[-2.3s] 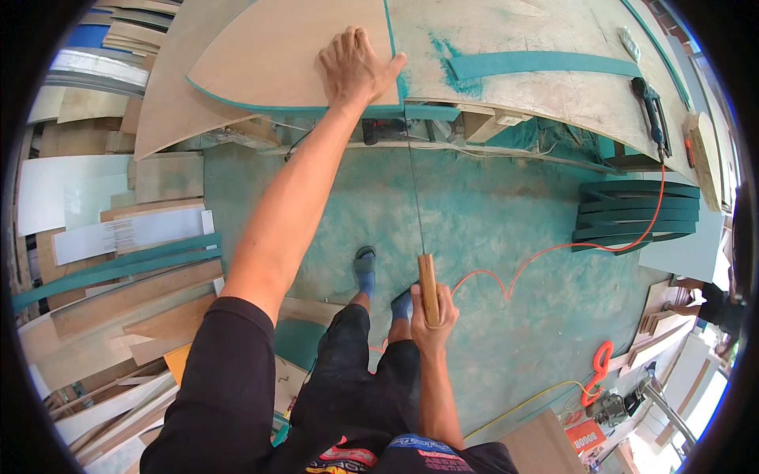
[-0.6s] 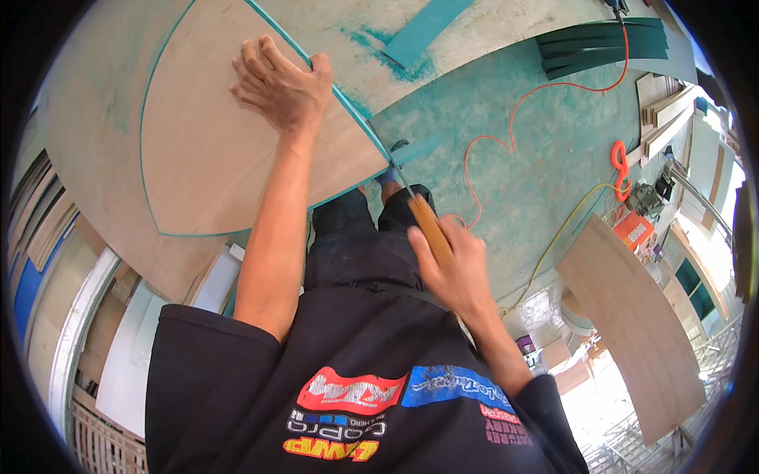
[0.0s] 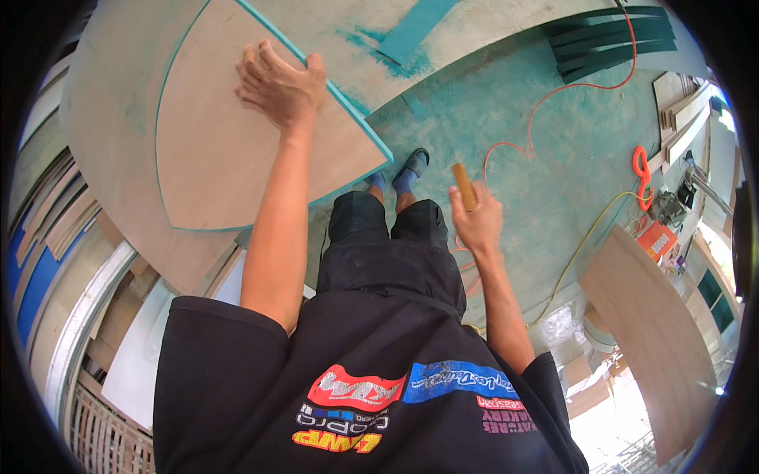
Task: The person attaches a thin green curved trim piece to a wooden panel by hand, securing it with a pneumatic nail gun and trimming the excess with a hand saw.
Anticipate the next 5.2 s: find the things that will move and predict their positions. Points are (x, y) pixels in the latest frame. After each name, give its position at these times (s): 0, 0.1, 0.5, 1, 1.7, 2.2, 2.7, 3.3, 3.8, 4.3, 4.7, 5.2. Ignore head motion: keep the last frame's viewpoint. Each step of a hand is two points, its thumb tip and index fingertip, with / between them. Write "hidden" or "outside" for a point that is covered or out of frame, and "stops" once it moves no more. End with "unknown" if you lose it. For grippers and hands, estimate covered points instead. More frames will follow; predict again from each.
hand saw with wooden handle: (460, 175) (484, 169) (501, 241) (501, 252) (573, 213) (648, 163) outside outside outside stops
flat green trim strip: (425, 17) (425, 17) (425, 17) (425, 17) (425, 17) (425, 17) (425, 17) (425, 17) outside outside (372, 13) (310, 62)
left hand: (309, 59)/(265, 45) (306, 55)/(261, 41) (388, 129)/(375, 108) (372, 139)/(368, 133) (361, 119)/(349, 118) (440, 137)/(434, 134) (338, 189)/(361, 190) (327, 184)/(340, 171) (328, 174)/(345, 165) (334, 166)/(348, 158) (335, 178)/(359, 174) (411, 181)/(391, 181)
right hand: (453, 191)/(462, 190) (478, 189)/(487, 189) (496, 245)/(499, 245) (502, 251)/(500, 260) (497, 252)/(492, 260) (624, 165)/(614, 163) outside outside outside outside (392, 69)/(369, 35) (351, 117)/(330, 91)

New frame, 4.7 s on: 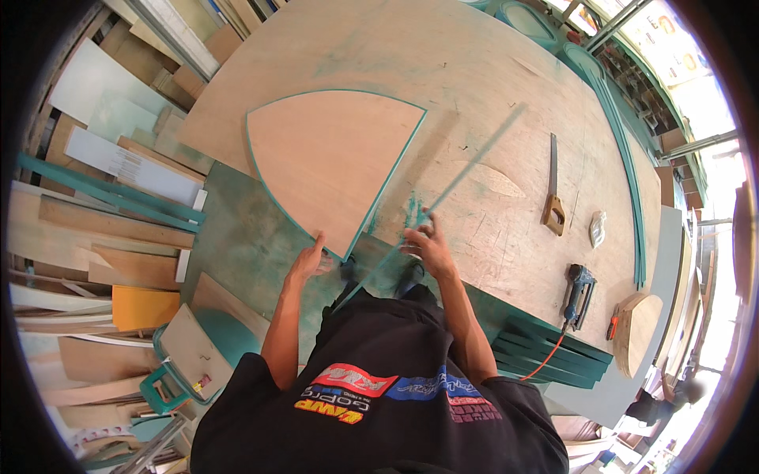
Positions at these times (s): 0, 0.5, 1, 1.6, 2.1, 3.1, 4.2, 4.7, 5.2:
flat green trim strip: (436, 204) (394, 182) (372, 215) (366, 223) (365, 223) (418, 221) (516, 194) (463, 254) (430, 270)
left hand: (322, 232)/(326, 249) (344, 281)/(335, 271) (324, 307)/(323, 302) (350, 272)/(337, 267) (347, 272)/(341, 266) (384, 292)/(371, 268) (318, 241)/(325, 243) (288, 214)/(299, 226) (297, 217)/(308, 226)
right hand: (409, 231)/(423, 210) (369, 223)/(377, 204) (385, 183)/(402, 172) (392, 155)/(406, 146) (391, 161)/(406, 149) (442, 161)/(456, 147) (509, 166)/(508, 147) (428, 223)/(415, 201) (400, 260)/(381, 237)

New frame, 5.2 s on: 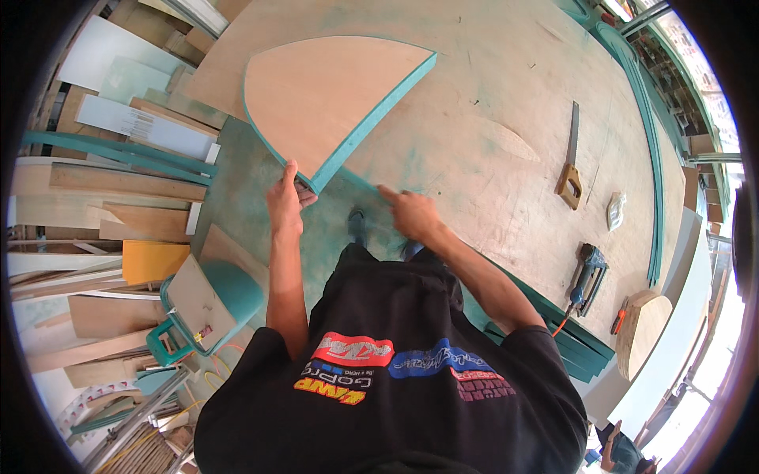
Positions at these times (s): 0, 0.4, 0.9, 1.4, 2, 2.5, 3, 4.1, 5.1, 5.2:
flat green trim strip: (427, 225) (518, 181) (456, 133) (385, 169) (365, 167) (366, 163) (360, 168) (405, 176) (391, 197) (395, 195)
left hand: (290, 161)/(303, 172) (318, 183)/(329, 192) (326, 184)/(330, 196) (354, 250)/(338, 231) (322, 254)/(317, 245) (333, 231)/(324, 225) (330, 223)/(324, 216) (355, 249)/(352, 241) (346, 253)/(340, 245) (347, 251)/(340, 242)
right hand: (398, 213)/(380, 187) (520, 146)/(526, 116) (512, 80)/(538, 65) (420, 103)/(442, 89) (404, 97)/(419, 86) (414, 75)/(431, 66) (414, 74)/(430, 64) (542, 184)/(544, 177) (604, 202)/(609, 207) (607, 200)/(610, 203)

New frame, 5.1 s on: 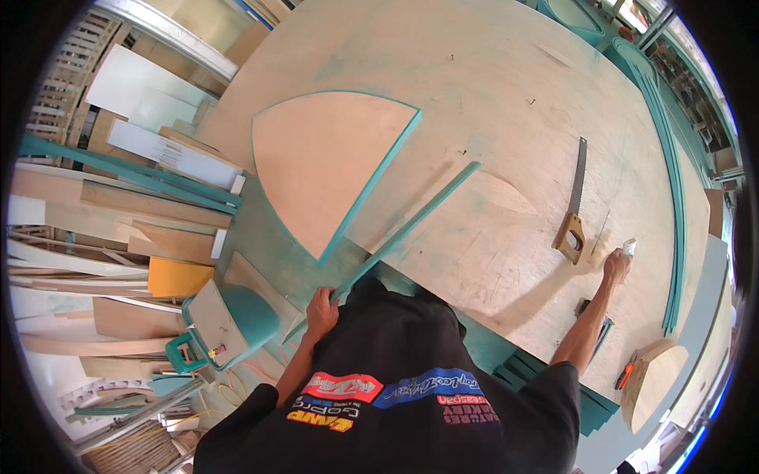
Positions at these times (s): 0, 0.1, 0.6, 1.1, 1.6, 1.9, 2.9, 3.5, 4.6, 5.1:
flat green trim strip: (385, 249) (389, 247) (375, 250) (360, 244) (302, 247) (298, 262) (294, 247) (293, 245) (297, 221) (277, 237)
white plastic glue bag: (626, 249) (632, 252) (475, 263) (450, 229) (416, 152) (415, 151) (403, 181) (377, 234) hidden (505, 240)
left hand: (339, 300)/(334, 293) (339, 299)/(334, 290) (336, 292)/(328, 276) (313, 304)/(310, 296) (288, 326)/(279, 320) (296, 344)/(287, 337) (280, 330)/(272, 322) (279, 321)/(271, 312) (273, 293)/(267, 283) (274, 318)/(265, 310)
right hand: (617, 248)/(624, 252) (620, 246)/(624, 248) (506, 235)/(493, 236) (471, 189)/(462, 190) (431, 118)/(421, 126) (426, 118)/(422, 129) (406, 144)/(404, 157) (378, 196)/(374, 206) (463, 213)/(468, 222) (429, 144)/(431, 127)

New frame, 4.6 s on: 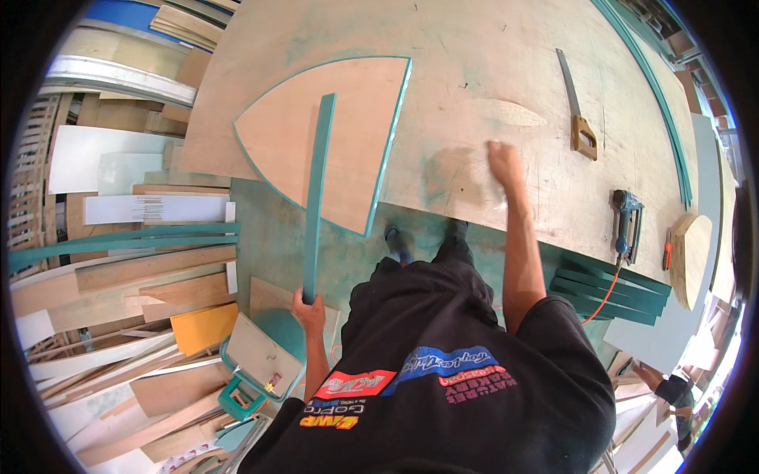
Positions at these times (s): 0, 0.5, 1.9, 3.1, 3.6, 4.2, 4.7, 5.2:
flat green trim strip: (313, 211) (298, 235) (319, 234) (312, 225) (317, 226) (323, 225) (315, 210) (262, 175)
left hand: (315, 295)/(305, 288) (326, 321)/(313, 316) (335, 318)/(322, 311) (324, 305)/(312, 300) (327, 308)/(314, 301) (327, 306)/(317, 298) (321, 295)/(310, 287) (310, 243)/(305, 245)
right hand: (481, 142)/(486, 151) (420, 91)/(415, 76) (391, 168)/(383, 153) (380, 235)/(374, 218) (374, 254)/(374, 230) (363, 263)/(371, 233) (364, 235)/(355, 236) (413, 110)/(415, 107)

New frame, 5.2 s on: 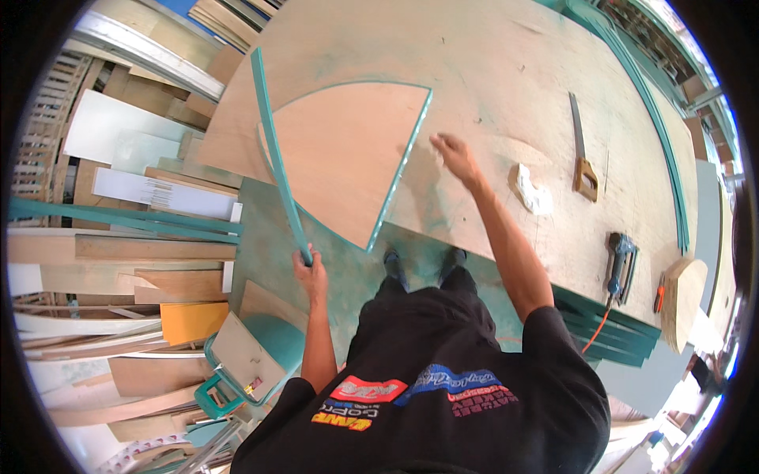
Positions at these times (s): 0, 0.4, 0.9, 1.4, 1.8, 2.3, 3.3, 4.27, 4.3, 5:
pointed wooden panel with green edging: (350, 152) (346, 153) (353, 153) (365, 181) (389, 203) (418, 157) (419, 146) stops
flat green trim strip: (281, 178) (295, 163) (286, 179) (265, 198) (291, 179) (331, 128) (358, 147) (372, 200) stops
left hand: (315, 251)/(310, 252) (321, 221)/(315, 227) (313, 222)/(312, 224) (292, 232)/(291, 233) (300, 223)/(298, 225) (331, 153)/(327, 159) (301, 203)/(297, 200) (322, 196)/(313, 186) (322, 196)/(313, 186) (328, 192)/(308, 181)
right hand: (431, 139)/(434, 137) (402, 83)/(420, 75) (423, 92)/(439, 92) (458, 186)/(479, 174) (473, 249)/(498, 243) (481, 213)/(510, 209) (523, 248)/(528, 238) (487, 232)/(505, 229) stops

